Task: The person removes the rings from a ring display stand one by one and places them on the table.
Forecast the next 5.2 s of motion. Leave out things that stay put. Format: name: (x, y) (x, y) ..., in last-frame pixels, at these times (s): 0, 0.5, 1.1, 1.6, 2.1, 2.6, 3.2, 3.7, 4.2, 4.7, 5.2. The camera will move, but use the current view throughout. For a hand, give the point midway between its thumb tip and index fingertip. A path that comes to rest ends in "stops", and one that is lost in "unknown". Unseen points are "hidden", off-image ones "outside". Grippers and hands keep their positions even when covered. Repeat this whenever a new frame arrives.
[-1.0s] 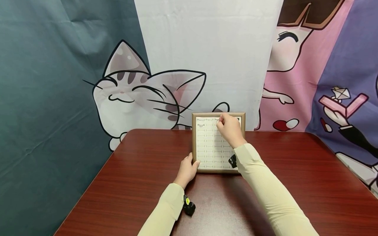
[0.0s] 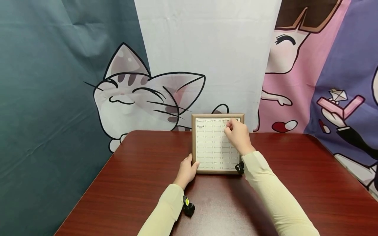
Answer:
thin silver ring: (225, 127) (239, 133) (258, 149) (259, 157) (254, 165) (252, 169) (254, 172) (254, 173) (254, 175) (254, 178) (254, 178)
right hand: (228, 128) (242, 136) (262, 152) (262, 161) (256, 169) (255, 172) (258, 178) (259, 179) stops

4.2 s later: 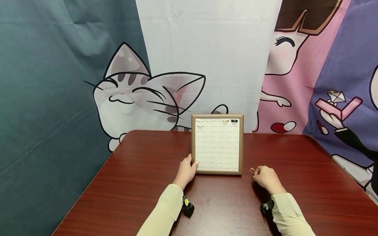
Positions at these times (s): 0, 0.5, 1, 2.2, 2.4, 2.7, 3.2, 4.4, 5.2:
right hand: (258, 180) (258, 181) (257, 181) (242, 141) (238, 135) (234, 130) (231, 126) (227, 122) (227, 122)

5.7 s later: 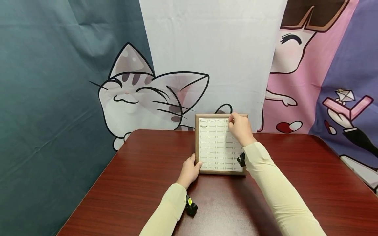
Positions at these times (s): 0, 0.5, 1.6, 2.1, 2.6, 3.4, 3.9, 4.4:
thin gold ring: hidden (229, 121) (230, 122) (235, 127) (245, 137) (265, 161) (265, 171) (266, 174)
right hand: (231, 122) (232, 122) (234, 124) (239, 129) (249, 139) (269, 165) (269, 175) (271, 178)

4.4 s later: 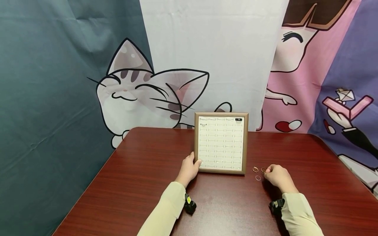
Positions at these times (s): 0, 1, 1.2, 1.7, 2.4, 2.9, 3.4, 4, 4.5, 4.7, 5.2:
right hand: (270, 177) (270, 179) (270, 179) (270, 179) (264, 166) (255, 147) (248, 131) (243, 121) stops

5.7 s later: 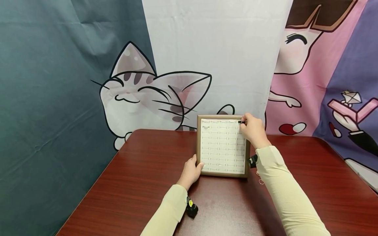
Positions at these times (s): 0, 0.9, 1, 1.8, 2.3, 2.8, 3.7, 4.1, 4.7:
wide black ring: (241, 122) (242, 122) (242, 122) (243, 123) (245, 117) (249, 133) (259, 170) (259, 179) (262, 187)
right hand: (245, 122) (245, 123) (245, 123) (245, 124) (247, 122) (252, 137) (262, 176) (263, 185) (268, 193)

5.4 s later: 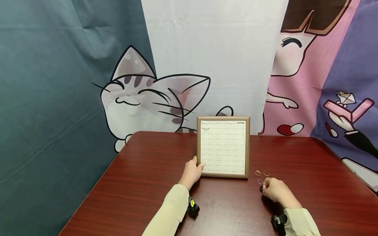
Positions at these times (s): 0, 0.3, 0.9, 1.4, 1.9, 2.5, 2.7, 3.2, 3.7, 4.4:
right hand: (268, 193) (268, 193) (264, 185) (255, 172) (241, 157) (223, 138) (219, 137) (213, 133) (207, 131) (205, 130)

